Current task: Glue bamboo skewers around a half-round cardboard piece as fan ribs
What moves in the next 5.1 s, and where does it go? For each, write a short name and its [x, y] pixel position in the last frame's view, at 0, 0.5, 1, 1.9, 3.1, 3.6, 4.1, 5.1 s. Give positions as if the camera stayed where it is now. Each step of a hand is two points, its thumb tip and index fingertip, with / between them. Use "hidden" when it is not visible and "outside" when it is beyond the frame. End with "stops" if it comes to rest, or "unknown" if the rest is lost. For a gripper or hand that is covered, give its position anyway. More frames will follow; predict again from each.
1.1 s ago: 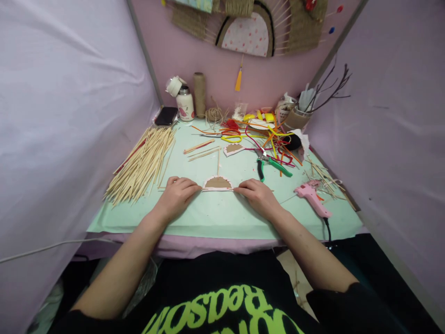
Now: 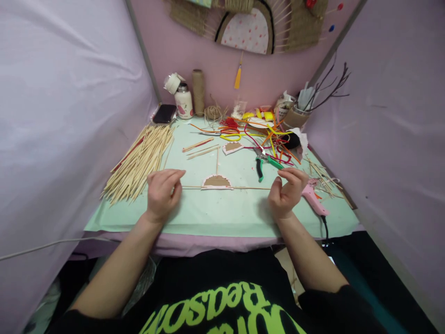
left hand: [178, 182]/[186, 174] [174, 179]/[177, 173] [193, 189]/[201, 188] [194, 189]/[201, 190] [214, 193]/[224, 189] stops
right hand: [278, 179]/[277, 173] [257, 183]/[252, 180] [241, 187]/[233, 187] stops

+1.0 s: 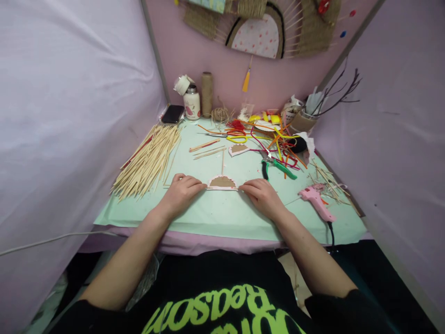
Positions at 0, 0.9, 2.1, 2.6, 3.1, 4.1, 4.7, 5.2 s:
left hand: [200, 188]/[207, 188] [200, 188]/[206, 190] [220, 193]/[229, 190] [220, 193]/[229, 190] [220, 193]/[229, 190] [220, 194]/[229, 190] [220, 194]/[229, 189] [228, 191]/[235, 189]

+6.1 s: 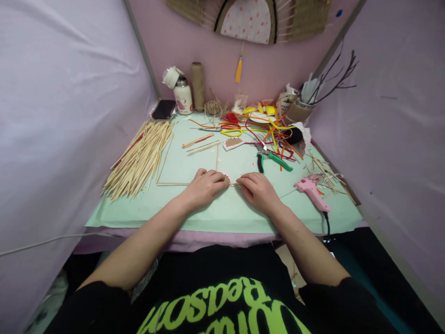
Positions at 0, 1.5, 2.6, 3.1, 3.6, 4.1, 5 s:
bunch of short bamboo skewers: [198, 142] [198, 142] [198, 142] [200, 139] [195, 120] [221, 141] [241, 146]
left hand: [222, 187]/[229, 186] [221, 186]/[228, 187] [218, 187]/[228, 183] [200, 151]/[200, 141] [199, 131]/[201, 132] [228, 156]/[228, 159] [248, 156]/[243, 158]
right hand: [243, 184]/[236, 183] [273, 174]/[266, 168] [306, 187]/[316, 185] [286, 188]/[288, 177] [262, 187]/[261, 178] [211, 141]/[208, 145] [233, 141]/[231, 144]

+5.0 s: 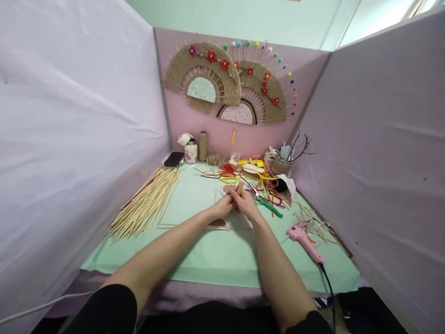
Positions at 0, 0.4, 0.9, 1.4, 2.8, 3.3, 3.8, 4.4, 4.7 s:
bunch of short bamboo skewers: [237, 193] [227, 193] stops
left hand: [243, 202]/[239, 204] [232, 198]/[232, 201] [227, 196]/[230, 198] [228, 195]/[230, 199] [230, 199]/[235, 196] [230, 200]/[234, 197] [230, 199]/[232, 197] stops

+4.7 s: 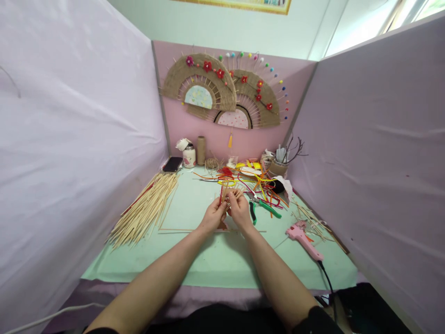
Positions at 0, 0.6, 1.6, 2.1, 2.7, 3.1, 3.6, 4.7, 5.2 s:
bunch of short bamboo skewers: [225, 194] [240, 200] [235, 206] [237, 201] [239, 197] [231, 206] [214, 196] [208, 193] [209, 193]
small bunch of plain and red skewers: hidden [214, 189] [189, 202] stops
left hand: [229, 201]/[229, 201] [218, 193]/[219, 199] [240, 213]/[237, 216] unknown
right hand: [230, 191]/[227, 195] [246, 186]/[241, 198] [235, 189]/[236, 199] [305, 214]/[303, 215] [304, 232]/[305, 233] [244, 208]/[243, 211] [231, 194]/[234, 196] [224, 210]/[222, 208] [225, 208]/[223, 209]

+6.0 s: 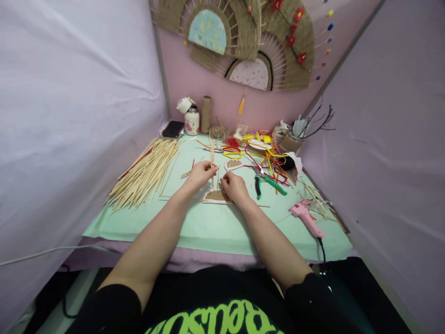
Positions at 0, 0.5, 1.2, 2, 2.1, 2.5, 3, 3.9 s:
bunch of short bamboo skewers: [212, 161] [227, 169] [213, 156] stops
left hand: [218, 168]/[217, 170] [223, 179]/[223, 182] [215, 165]/[216, 168] stops
right hand: [223, 179]/[222, 181] [231, 165]/[227, 154] [233, 173]/[236, 167] [232, 169]/[236, 168] [237, 169]/[240, 165] [224, 173]/[227, 177] stops

